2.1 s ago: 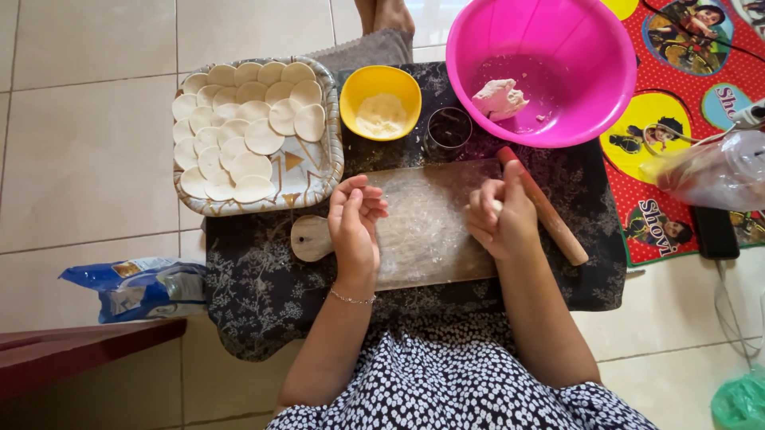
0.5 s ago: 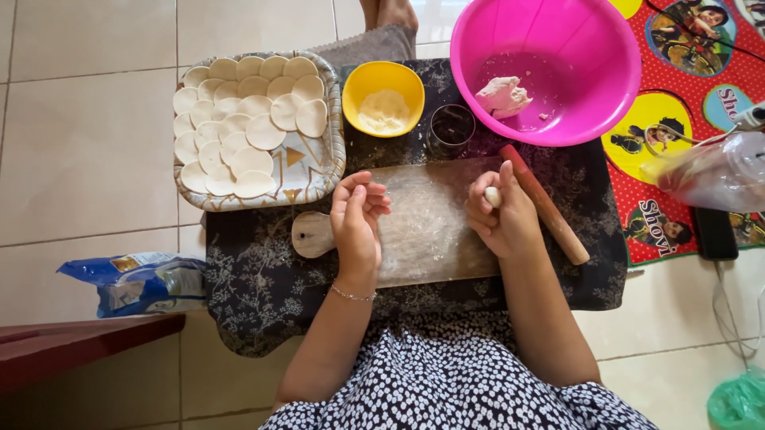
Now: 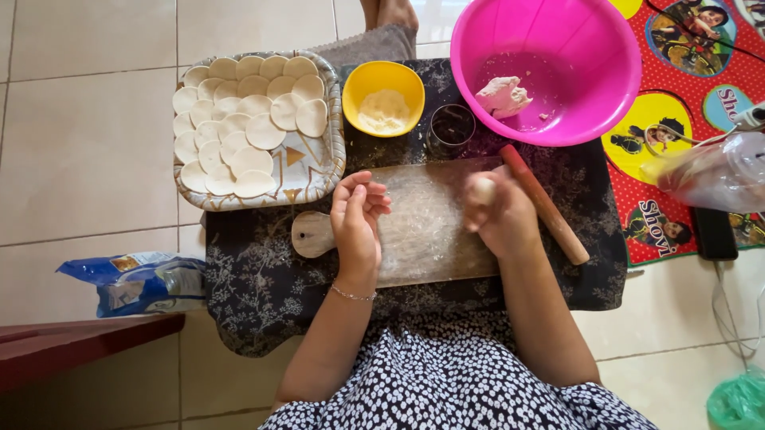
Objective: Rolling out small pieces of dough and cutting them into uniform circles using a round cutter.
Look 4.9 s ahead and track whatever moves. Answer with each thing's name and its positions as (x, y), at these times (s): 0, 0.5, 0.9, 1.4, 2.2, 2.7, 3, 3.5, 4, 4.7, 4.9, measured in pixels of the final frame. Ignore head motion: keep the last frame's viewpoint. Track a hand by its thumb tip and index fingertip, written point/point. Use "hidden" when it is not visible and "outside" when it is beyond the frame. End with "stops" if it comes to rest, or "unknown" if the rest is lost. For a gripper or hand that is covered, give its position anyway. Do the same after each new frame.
small white dough ball: (482, 190) (498, 201) (476, 199) (476, 202) (420, 189) (425, 190) (425, 191) (425, 192) (413, 188) stops
left hand: (358, 186)/(364, 175) (359, 186)/(365, 175) (376, 188)/(383, 177) (409, 197)/(406, 187) (420, 181)/(411, 163) (429, 199)/(423, 192) (430, 204)/(424, 196) (425, 190)/(423, 183) (410, 188)/(412, 182) (407, 185)/(411, 169) (405, 186)/(409, 172)
right hand: (499, 171)/(474, 181) (528, 164)/(493, 208) (491, 174)/(462, 179) (475, 189)/(466, 161) (422, 186)/(434, 213) (435, 174)/(440, 209) (426, 187)/(434, 207) (437, 171)/(437, 206) (518, 114)/(522, 109) (510, 92)/(499, 83) (508, 96)/(508, 91)

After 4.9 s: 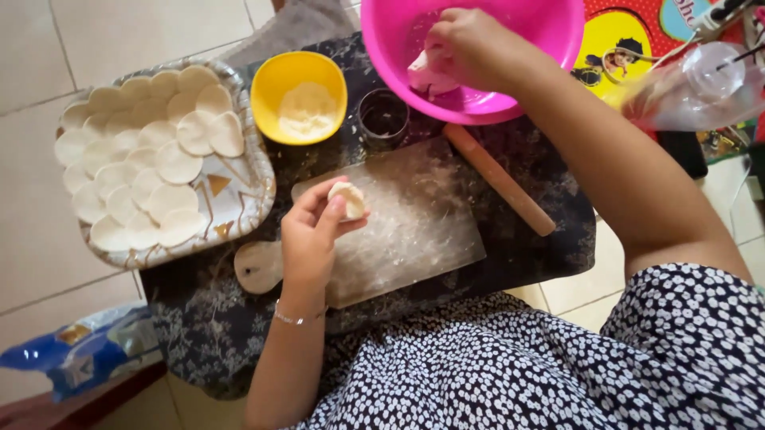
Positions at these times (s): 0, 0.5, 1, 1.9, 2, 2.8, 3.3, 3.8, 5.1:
small white dough ball: (347, 201) (344, 204) (342, 200) (349, 197) (348, 196) (347, 203) (349, 196) (348, 199) (359, 192)
tiny pinch of dough: hidden hidden (455, 26) (439, 42) (433, 47) (348, 200) hidden hidden hidden
right hand: (441, 63)/(439, 57) (438, 54)/(445, 48) (454, 37)/(447, 36) (449, 44)/(442, 41) (441, 56)/(443, 43) (354, 206)/(348, 203) (453, 126)/(446, 124) (366, 191)/(359, 160) (381, 141)/(362, 170)

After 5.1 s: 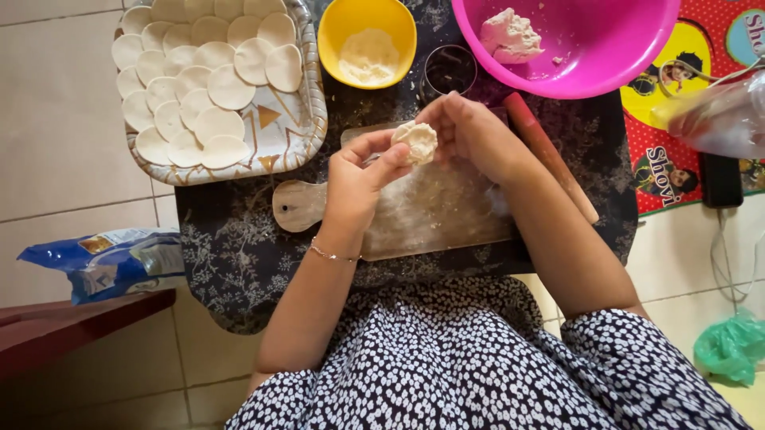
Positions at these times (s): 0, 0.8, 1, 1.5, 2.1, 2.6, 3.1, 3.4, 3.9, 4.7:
small white dough ball: (415, 143) (590, 41) (602, 38) (579, 42) (607, 40) (624, 64) (575, 44) (597, 45) (619, 57) (611, 39)
left hand: (403, 145)/(396, 132) (561, 0)/(566, 11) (499, 14)/(512, 9) (295, 107)/(332, 102) (299, 117)/(322, 104) (301, 125)/(320, 105) (302, 127)/(323, 105) (296, 126)/(322, 105) (291, 123)/(319, 107) (289, 122)/(319, 107)
right hand: (447, 95)/(420, 124) (607, 40)/(581, 26) (613, 36)/(587, 22) (583, 53)/(563, 3) (606, 40)/(613, 5) (719, 4)/(646, 66) (588, 15)/(563, 6) (614, 19)/outside (699, 1)/(615, 47) (633, 10)/(599, 8)

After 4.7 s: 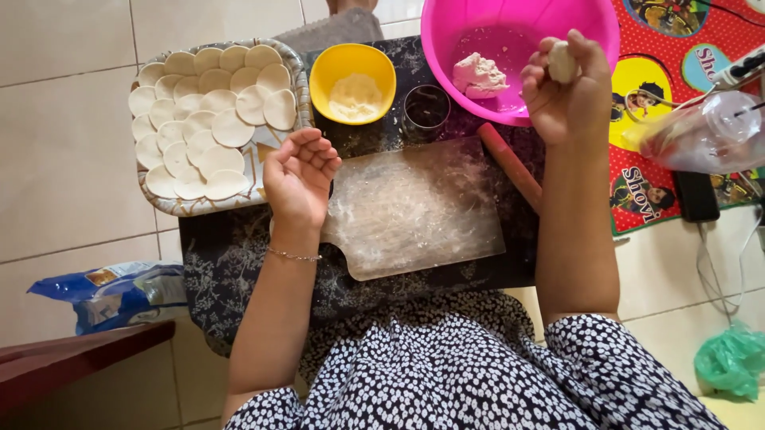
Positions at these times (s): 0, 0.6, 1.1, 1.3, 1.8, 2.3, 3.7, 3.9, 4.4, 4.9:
small white dough ball: (562, 62) (580, 80) (551, 54) (549, 66) (585, 70) (544, 59) (537, 65) (537, 66) (536, 59) (558, 55)
right hand: (575, 38)/(549, 38) (644, 30)/(594, 81) (571, 32)/(542, 35) (562, 43)/(542, 32) (627, 36)/(592, 76) (562, 35)/(540, 45) (540, 49)/(521, 37) (537, 54)/(524, 36) (524, 61)/(520, 50) (558, 54)/(559, 31)

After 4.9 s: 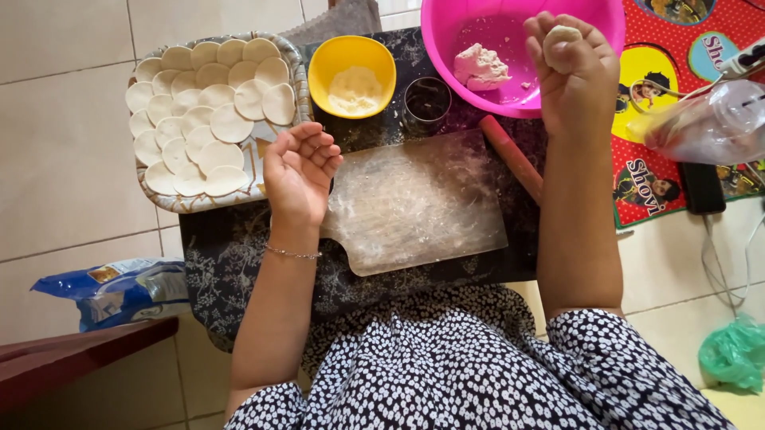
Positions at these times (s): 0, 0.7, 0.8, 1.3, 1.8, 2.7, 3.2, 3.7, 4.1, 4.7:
small white dough ball: (562, 47) (554, 54) (552, 56) (544, 61) (545, 63) (517, 67) (535, 73) (540, 70) (543, 68) (569, 63)
right hand: (563, 46)/(563, 22) (563, 47)/(559, 23) (556, 54)/(554, 26) (558, 62)/(545, 31) (551, 62)/(544, 32) (534, 54)/(501, 32) (541, 51)/(526, 56) (631, 20)/(590, 62) (549, 44)/(537, 34) (610, 20)/(573, 58)

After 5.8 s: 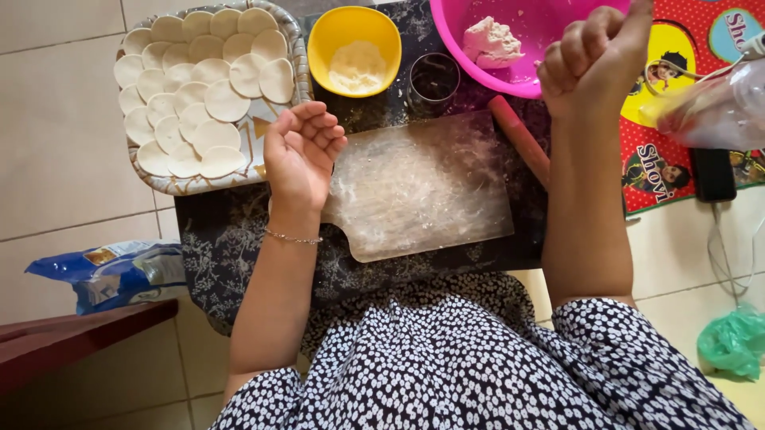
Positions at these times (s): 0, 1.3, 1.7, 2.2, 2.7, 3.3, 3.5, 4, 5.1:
small white dough ball: hidden hidden (588, 39) (613, 41) (347, 151) (332, 135) (326, 129) hidden hidden
left hand: (285, 114)/(318, 106) (284, 114)/(316, 107) (283, 116)/(316, 107) (285, 116)/(316, 108) (329, 112)/(367, 121) (248, 109)/(295, 154) (312, 121)/(324, 100) (278, 105)/(333, 130) (261, 106)/(302, 161)
right hand: (652, 0)/(611, 59) outside/(623, 54) outside/(584, 18) outside/(614, 60) (389, 158)/(373, 122) (490, 98)/(461, 118) (474, 106)/(452, 123) (475, 108)/(449, 126) (480, 101)/(447, 126)

